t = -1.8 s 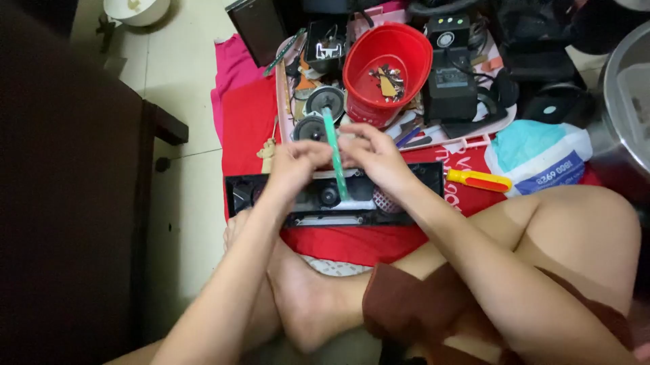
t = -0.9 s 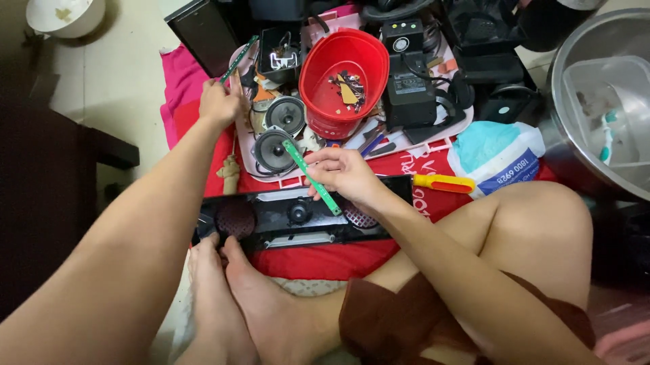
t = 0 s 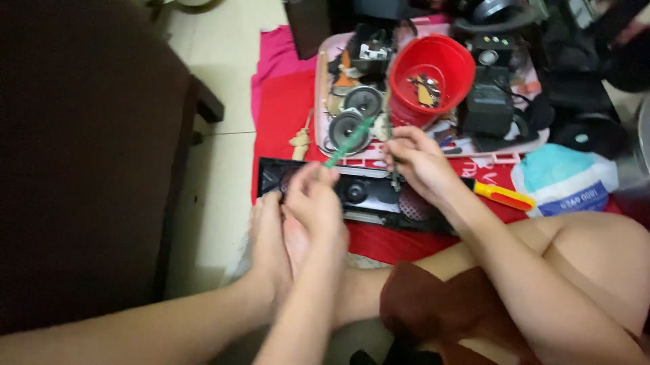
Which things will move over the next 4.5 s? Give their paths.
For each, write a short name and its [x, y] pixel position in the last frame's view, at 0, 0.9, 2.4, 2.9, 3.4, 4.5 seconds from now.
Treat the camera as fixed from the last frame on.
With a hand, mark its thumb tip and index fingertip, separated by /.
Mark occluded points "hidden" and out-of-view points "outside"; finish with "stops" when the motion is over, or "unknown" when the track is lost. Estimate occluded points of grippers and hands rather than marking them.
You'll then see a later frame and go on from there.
green circuit board strip: [392, 155] [419, 199] hidden [395, 196] [346, 202] [308, 189]
green circuit board strip: [349, 143] [400, 181] hidden [375, 198] [323, 203] [283, 195]
brown cloth: [462, 309] [462, 309] [486, 293] [502, 283] [486, 323] [465, 311]
long black speaker housing: [357, 194] [357, 194] [357, 194] [357, 194] [357, 194] [293, 190]
left hand: [333, 172]/[317, 166] [391, 221]/[385, 212] [406, 256]/[418, 232] [381, 211]/[398, 221] [343, 213]/[361, 221] [310, 207]/[327, 211]
right hand: [390, 143]/[391, 130] [421, 185]/[421, 172] [419, 253]/[430, 197] [480, 195]/[461, 189] [399, 254]/[394, 242] [372, 219]/[385, 228]

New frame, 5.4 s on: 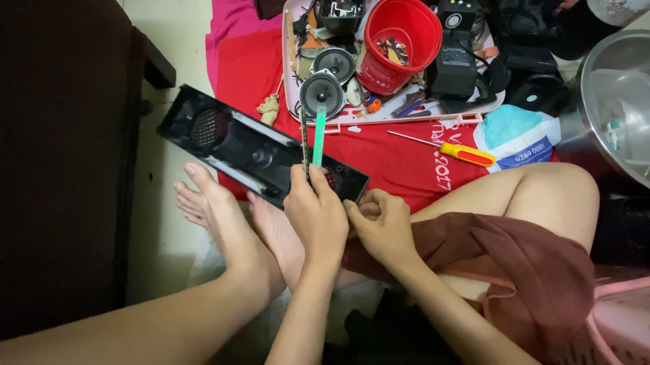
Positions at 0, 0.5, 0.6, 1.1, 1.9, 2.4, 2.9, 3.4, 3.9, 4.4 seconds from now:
green circuit board strip: [318, 148] [311, 147] [312, 148] [324, 156] [318, 166] [330, 167] [325, 161] [347, 164] [350, 176] [350, 176]
green circuit board strip: [305, 147] [297, 149] [299, 150] [311, 156] [303, 166] [319, 171] [314, 163] [336, 157] [340, 171] [339, 175]
long black speaker housing: [262, 155] [244, 163] [244, 164] [253, 159] [277, 158] stops
small yellow sandpaper piece: hidden hidden hidden hidden hidden [409, 105] [347, 155] [332, 167] [352, 146] [342, 162]
left hand: [311, 166]/[323, 175] [303, 167]/[314, 175] [305, 167]/[316, 174] [317, 175]/[327, 182] [315, 183]/[327, 188] [326, 185]/[337, 191] [317, 178]/[331, 187] [334, 180]/[347, 195] stops
right hand: [348, 208]/[356, 212] [342, 209]/[347, 212] [342, 209]/[346, 211] [347, 211]/[351, 216] [405, 166]/[416, 157] [409, 105]/[411, 105] [349, 163]/[354, 146] [323, 173]/[332, 159] [352, 148]/[361, 141] [340, 164]/[348, 156]

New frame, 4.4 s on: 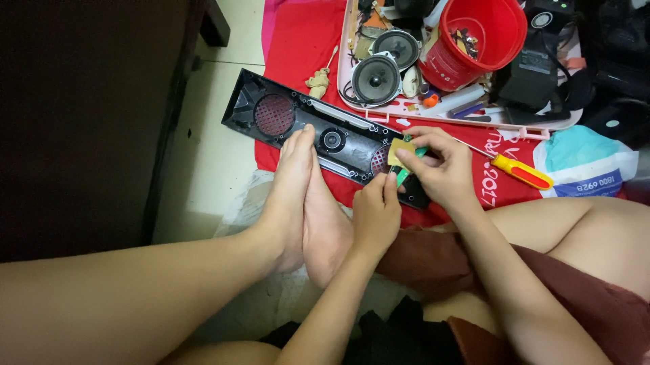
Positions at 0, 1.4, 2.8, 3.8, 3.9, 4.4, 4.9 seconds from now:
small yellow sandpaper piece: [401, 153] [403, 150] [409, 145] [415, 143] [410, 143] [401, 152] [414, 145]

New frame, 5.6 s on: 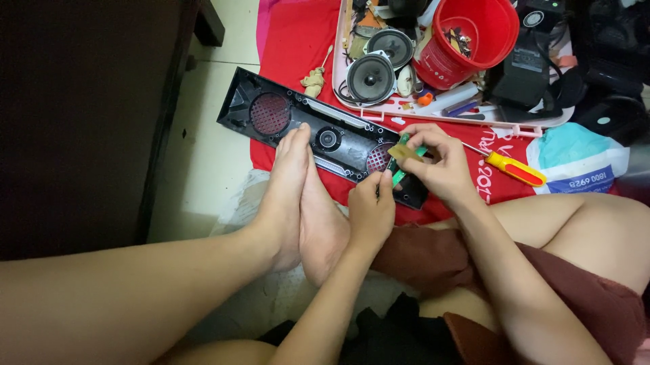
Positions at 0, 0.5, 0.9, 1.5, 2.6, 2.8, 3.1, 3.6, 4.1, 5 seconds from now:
green circuit board strip: [404, 170] [408, 170] [402, 170] [404, 165] [393, 152] [395, 154] [392, 151] [389, 149] [388, 148] [388, 144]
green circuit board strip: [392, 162] [394, 163] [390, 161] [388, 159] [378, 152] [380, 153] [377, 152] [372, 152] stops
small yellow sandpaper piece: [403, 154] [407, 149] [397, 155] [431, 129] [396, 144] [399, 142] [390, 149] [392, 147] [383, 155] [383, 155]
left hand: [387, 172]/[398, 191] [389, 173]/[400, 192] [386, 171]/[397, 190] [382, 171]/[395, 188] [381, 167]/[388, 180] [384, 169]/[389, 182] [381, 166]/[388, 178] [378, 166]/[384, 180] [376, 165]/[383, 178] [372, 164]/[380, 179]
right hand: [400, 162]/[408, 155] [403, 157]/[411, 152] [397, 165]/[403, 156] [421, 132]/[431, 128] [406, 141]/[410, 156] [408, 140]/[412, 153] [398, 146]/[404, 156] [400, 142]/[405, 158] [390, 150]/[397, 161] [390, 155]/[399, 167]

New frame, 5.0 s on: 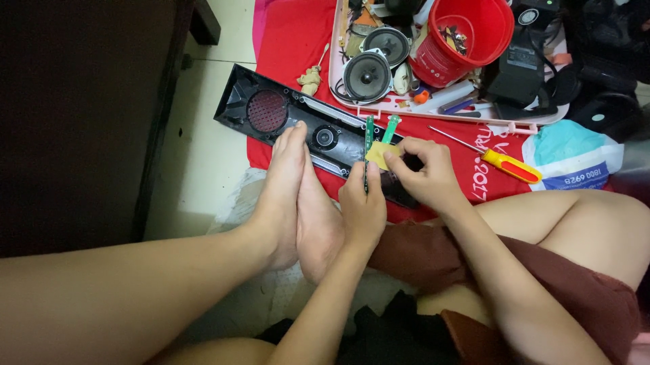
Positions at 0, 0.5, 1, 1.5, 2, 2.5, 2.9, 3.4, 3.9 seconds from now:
green circuit board strip: [386, 144] [352, 125] [364, 136] [376, 140] [351, 135] [348, 133] [348, 134] [347, 135] [363, 133]
green circuit board strip: [368, 149] [338, 126] [354, 132] [371, 139] [347, 135] [343, 133] [343, 134] [342, 135] hidden
small yellow sandpaper piece: [381, 155] [410, 135] [382, 179] [390, 169] [377, 155] [375, 154] [375, 155] [373, 154] [382, 160]
left hand: [370, 164]/[378, 179] [353, 148]/[360, 145] [380, 147]/[371, 152] [390, 149]/[384, 165] [362, 142]/[364, 162] [358, 138]/[360, 161] [359, 139]/[360, 164] [358, 137]/[361, 159] [369, 146]/[371, 160]
right hand: [388, 155]/[397, 167] [420, 133]/[425, 128] [394, 155]/[379, 149] [402, 143]/[386, 136] [413, 166]/[410, 182] [402, 175]/[408, 187] [405, 156]/[389, 158] [394, 146]/[390, 147] [381, 152]/[382, 152]

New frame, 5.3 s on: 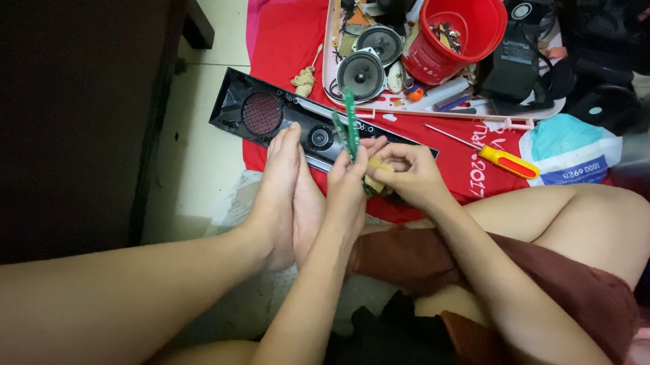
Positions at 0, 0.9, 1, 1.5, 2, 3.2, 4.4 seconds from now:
green circuit board strip: [351, 127] [353, 127] [344, 128] [347, 129] [337, 124] [357, 131] [395, 130]
green circuit board strip: [342, 137] [347, 137] [340, 137] [342, 137] [332, 135] [350, 134] [387, 140]
small yellow sandpaper piece: [377, 173] [378, 168] [374, 174] [376, 171] [372, 185] [374, 176] [405, 143]
left hand: [360, 145]/[368, 139] [352, 145]/[368, 149] [347, 144]/[363, 146] [353, 144]/[367, 148] [339, 142]/[356, 146] [347, 148]/[370, 152] [375, 155]/[395, 160]
right hand: [372, 174]/[372, 164] [367, 162]/[370, 156] [366, 173]/[369, 163] [364, 169]/[367, 159] [361, 188]/[362, 178] [361, 174]/[364, 164] [392, 138]/[403, 132]

